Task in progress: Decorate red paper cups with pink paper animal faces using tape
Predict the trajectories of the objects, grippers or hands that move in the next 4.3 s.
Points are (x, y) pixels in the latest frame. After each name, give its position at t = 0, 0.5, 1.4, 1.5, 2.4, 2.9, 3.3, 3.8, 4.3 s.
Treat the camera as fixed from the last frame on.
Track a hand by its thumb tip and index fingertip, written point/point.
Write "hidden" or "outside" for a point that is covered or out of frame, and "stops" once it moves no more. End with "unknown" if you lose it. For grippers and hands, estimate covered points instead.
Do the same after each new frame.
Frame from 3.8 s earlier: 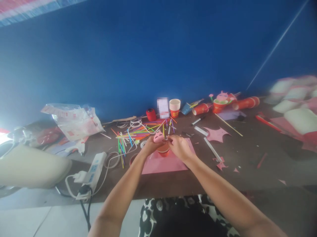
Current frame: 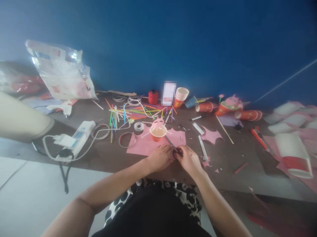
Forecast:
small roll of clear tape: (139, 127) (139, 127) (139, 127) (139, 127) (139, 127) (139, 127) (138, 128) (137, 125) (164, 159)
left hand: (173, 160)/(175, 152) (169, 156)/(171, 151) (164, 141)/(153, 116) (164, 140)/(154, 116) (162, 141)/(152, 118) (132, 130)/(131, 123) (140, 132)/(141, 130) (138, 129)/(138, 127) (161, 168)/(163, 163)
right hand: (178, 154)/(177, 150) (178, 154)/(177, 151) (180, 151)/(179, 148) (181, 151)/(180, 148) (178, 151)/(177, 148) (179, 152)/(179, 150) (179, 157)/(177, 156) (177, 158)/(176, 158) (164, 166)/(168, 146)

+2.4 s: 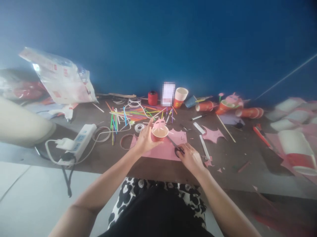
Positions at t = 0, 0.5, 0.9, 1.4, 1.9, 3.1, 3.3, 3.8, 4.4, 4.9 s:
small roll of clear tape: (140, 128) (140, 128) (139, 130) (138, 127) (166, 160) (176, 154) (176, 151) (174, 151) stops
left hand: (163, 142)/(153, 119) (133, 131)/(132, 124) (141, 133)/(141, 132) (139, 130)/(138, 128) (163, 169)/(164, 164) (170, 151)/(174, 150) (172, 154)/(174, 146) (172, 156)/(173, 146) (172, 156)/(173, 146) (171, 156)/(168, 144)
right hand: (180, 151)/(179, 149) (180, 153)/(180, 150) (180, 157)/(179, 156) (179, 159)/(177, 159) (166, 167)/(169, 146) (181, 155)/(178, 152) (183, 156)/(184, 143) (180, 160)/(179, 150) (179, 162)/(178, 154) (182, 161)/(179, 156)

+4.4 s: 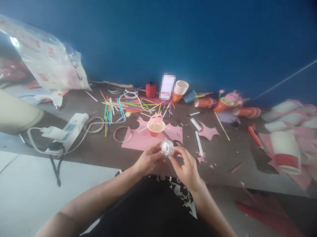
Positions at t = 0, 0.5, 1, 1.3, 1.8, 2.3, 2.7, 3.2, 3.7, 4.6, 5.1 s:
small roll of clear tape: (167, 147) (166, 147) (170, 151) (170, 153) (168, 152) (167, 152) (166, 157) (164, 157) (166, 152) (169, 148) (172, 145)
left hand: (165, 151)/(168, 141) (165, 151)/(163, 139) (169, 161)/(169, 153) (170, 162)/(171, 157) (168, 158)/(172, 156) (168, 161)/(173, 152) (165, 164)/(173, 159) (167, 161)/(173, 161) (166, 149)/(165, 157) (163, 151)/(170, 149) (170, 151)/(172, 146)
right hand: (173, 157)/(172, 150) (175, 156)/(173, 152) (174, 151)/(175, 147) (175, 151)/(175, 149) (174, 155)/(172, 149) (173, 159)/(170, 149) (173, 155)/(172, 154) (170, 159)/(169, 157) (170, 158)/(167, 151) (174, 147)/(176, 143) (175, 145)/(176, 138)

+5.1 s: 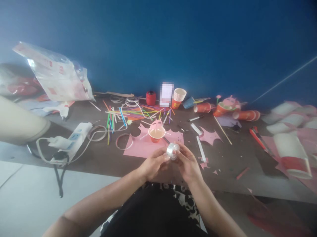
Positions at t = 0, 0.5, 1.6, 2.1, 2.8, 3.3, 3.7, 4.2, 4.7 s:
small roll of clear tape: (173, 151) (171, 150) (171, 152) (168, 152) (169, 153) (169, 153) (169, 153) (168, 153) (167, 156)
left hand: (171, 156)/(174, 152) (173, 154)/(176, 154) (172, 157)/(176, 154) (170, 160)/(174, 155) (171, 161)/(174, 157) (172, 163)/(172, 157) (172, 161)/(173, 159) (171, 161)/(170, 160) (172, 165)/(172, 161)
right hand: (177, 151)/(177, 144) (173, 151)/(172, 150) (174, 160)/(173, 148) (175, 161)/(172, 152) (174, 160)/(175, 152) (174, 159)/(174, 154) (175, 157)/(173, 151) (173, 159)/(172, 155) (174, 158)/(174, 156)

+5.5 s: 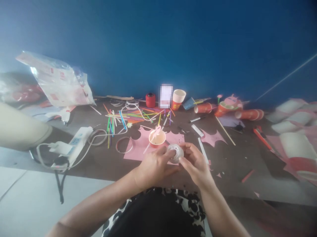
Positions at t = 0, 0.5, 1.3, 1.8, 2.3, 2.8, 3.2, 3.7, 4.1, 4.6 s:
small roll of clear tape: (175, 153) (176, 129) (167, 112) (169, 109) (166, 112) (173, 111) (172, 114) (174, 112) (173, 112) (170, 111)
left hand: (179, 168)/(176, 155) (167, 138)/(166, 121) (163, 115)/(164, 115) (167, 110)/(168, 111) (167, 118)/(168, 117) (168, 114)/(170, 114) (169, 114)/(172, 115) (168, 112)/(171, 115) (168, 110)/(171, 114) (164, 108)/(163, 114)
right hand: (180, 157)/(179, 147) (184, 133)/(184, 124) (171, 114)/(169, 108) (171, 110)/(167, 105) (170, 116)/(165, 112) (172, 114)/(170, 109) (172, 116)/(168, 112) (175, 114)/(174, 108) (174, 115)/(173, 113) (172, 114)/(175, 112)

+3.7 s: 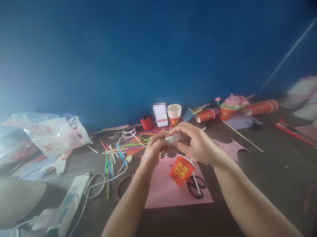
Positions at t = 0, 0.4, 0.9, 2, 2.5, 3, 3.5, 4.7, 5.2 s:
small roll of clear tape: (173, 139) (172, 140) (168, 138) (169, 131) (173, 134) (175, 140) stops
left hand: (167, 141)/(171, 143) (166, 138)/(171, 141) (162, 135)/(162, 142) (162, 133)/(168, 133) (167, 138)/(166, 135) (173, 142)/(172, 139) (168, 139)/(171, 137) (172, 139)/(175, 135) (173, 139)/(176, 138)
right hand: (176, 142)/(171, 136) (174, 146)/(172, 143) (172, 144)/(174, 141) (175, 132)/(175, 128) (174, 138)/(173, 132) (178, 143)/(173, 141) (178, 140)/(176, 137) (176, 141)/(169, 132) (176, 142)/(167, 134)

